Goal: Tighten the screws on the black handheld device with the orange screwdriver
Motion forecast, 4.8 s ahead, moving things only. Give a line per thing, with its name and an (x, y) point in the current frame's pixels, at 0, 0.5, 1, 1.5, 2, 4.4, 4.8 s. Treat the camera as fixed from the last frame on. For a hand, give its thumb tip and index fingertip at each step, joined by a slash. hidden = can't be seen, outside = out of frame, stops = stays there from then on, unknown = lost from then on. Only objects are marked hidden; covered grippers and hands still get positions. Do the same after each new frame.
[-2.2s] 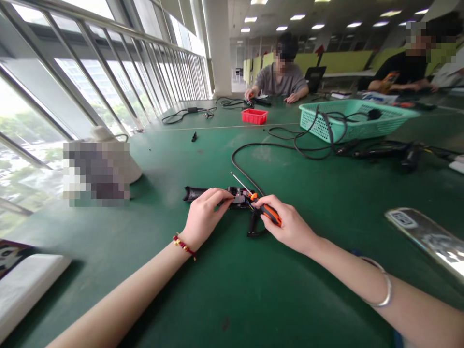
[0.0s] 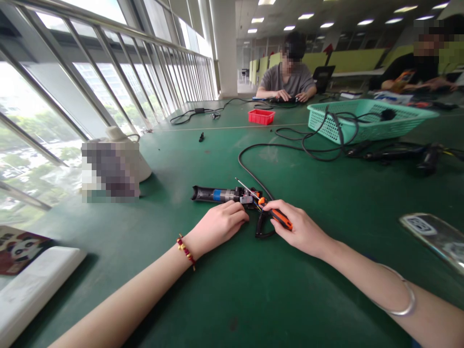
orange and black screwdriver: (271, 210) (269, 213) (269, 213) (269, 214) (274, 211) (257, 166) (266, 169)
left hand: (243, 220)/(247, 223) (247, 218)/(247, 222) (240, 212)/(247, 211) (248, 216)/(254, 210) (242, 213)/(252, 202) (237, 201)/(235, 179) (233, 203)/(230, 181)
right hand: (274, 221)/(264, 212) (273, 226)/(263, 216) (271, 227)/(262, 215) (270, 227)/(261, 215) (274, 223)/(274, 209) (250, 160)/(269, 157) (264, 170)/(273, 167)

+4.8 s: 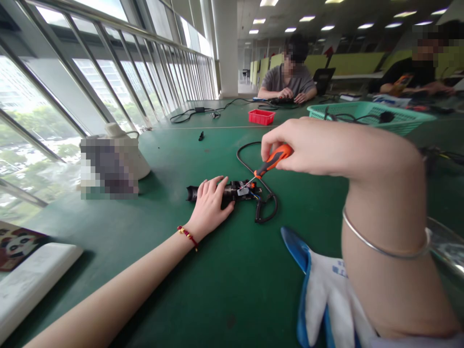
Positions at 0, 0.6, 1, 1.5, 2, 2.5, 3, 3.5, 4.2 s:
orange and black screwdriver: (265, 167) (252, 167) (256, 163) (259, 159) (259, 159) (260, 162) (256, 171) (253, 170) (259, 175)
right hand: (263, 168)/(273, 165) (257, 167)/(258, 157) (258, 161)/(281, 161) (259, 153)/(285, 159) (270, 159)/(270, 157) (272, 160)/(272, 163) (268, 172)/(266, 183) (263, 174)/(261, 168) (254, 172)/(271, 174)

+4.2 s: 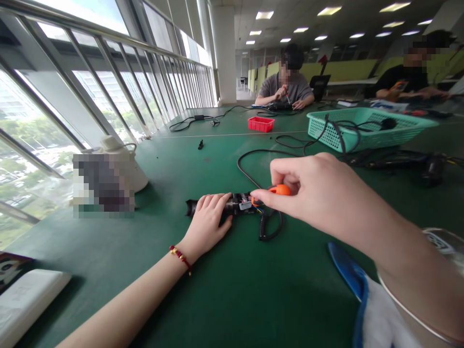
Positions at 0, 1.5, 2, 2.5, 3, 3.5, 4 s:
right hand: (260, 193)/(279, 195) (277, 194)/(271, 177) (283, 192)/(270, 168) (277, 201)/(272, 191) (274, 205)/(275, 196) (280, 204)/(278, 203) (278, 199)/(279, 201)

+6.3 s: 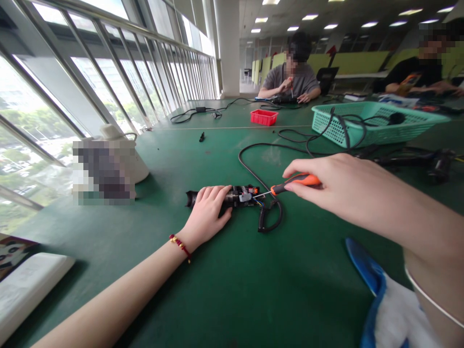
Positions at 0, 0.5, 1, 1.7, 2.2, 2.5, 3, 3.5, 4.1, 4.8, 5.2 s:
orange and black screwdriver: (284, 187) (282, 189) (281, 191) (280, 196) (281, 195) (283, 189) (282, 189) (280, 188) (278, 188) (282, 191) (280, 187)
right hand: (291, 185)/(290, 188) (287, 193)/(286, 180) (292, 194)/(290, 178) (282, 192)/(307, 198) (284, 189)/(298, 199) (295, 192)/(290, 181) (284, 187)/(287, 184) (286, 186)/(285, 179) (285, 191)/(280, 173) (283, 186)/(307, 191) (283, 185)/(298, 187)

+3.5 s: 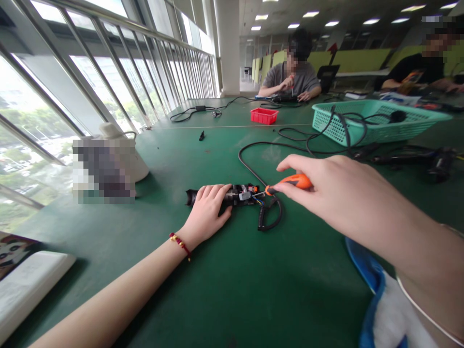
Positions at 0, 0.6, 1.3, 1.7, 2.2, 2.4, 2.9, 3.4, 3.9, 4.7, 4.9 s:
orange and black screwdriver: (278, 187) (277, 187) (281, 189) (279, 185) (277, 187) (268, 183) (283, 176) (281, 185) (278, 188) (279, 196) (279, 198)
black corded handheld device: (228, 195) (228, 195) (227, 195) (227, 195) (226, 201) (222, 204) (186, 198) (151, 183) (163, 176) (224, 193) (224, 196)
left hand: (229, 206)/(233, 188) (230, 205)/(232, 188) (230, 206)/(233, 188) (231, 204)/(233, 188) (230, 207)/(225, 191) (229, 213)/(219, 207) (203, 194)/(191, 198) (162, 184)/(150, 176) (173, 177)/(165, 170) (214, 189)/(217, 179) (175, 181)/(183, 170)
right hand: (285, 185)/(284, 177) (284, 190)/(278, 172) (281, 185)/(306, 190) (282, 183)/(297, 186) (277, 185)/(287, 186) (278, 187)/(268, 182) (287, 178)/(285, 174) (279, 185)/(281, 185) (262, 192)/(277, 197) (251, 201)/(250, 181) (249, 207)/(250, 181)

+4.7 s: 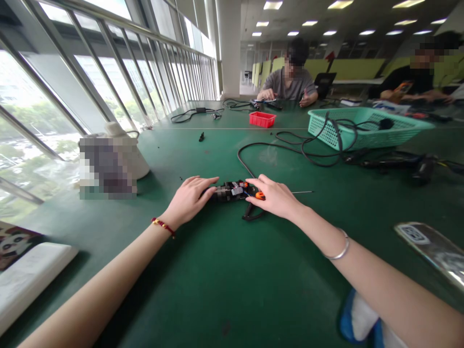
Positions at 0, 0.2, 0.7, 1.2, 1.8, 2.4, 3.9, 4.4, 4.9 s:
orange and black screwdriver: (274, 194) (274, 196) (277, 195) (280, 193) (272, 198) (269, 200) (267, 203) (266, 203) (263, 184)
black corded handheld device: (223, 191) (222, 194) (228, 192) (236, 185) (228, 191) (225, 193) (222, 195) stops
left hand: (213, 187)/(216, 178) (176, 178)/(183, 169) (185, 184)/(197, 177) (203, 209)/(210, 210) (235, 210)/(239, 210) (231, 196)/(235, 195) (234, 201)/(235, 201) (236, 200)/(235, 201) (232, 206)/(235, 206)
right hand: (247, 199)/(247, 181) (245, 205)/(247, 180) (253, 205)/(257, 194) (257, 198)/(262, 188) (249, 203)/(252, 193) (246, 206)/(249, 194) (244, 204)/(246, 197) (244, 205)/(245, 197) (260, 189)/(250, 181)

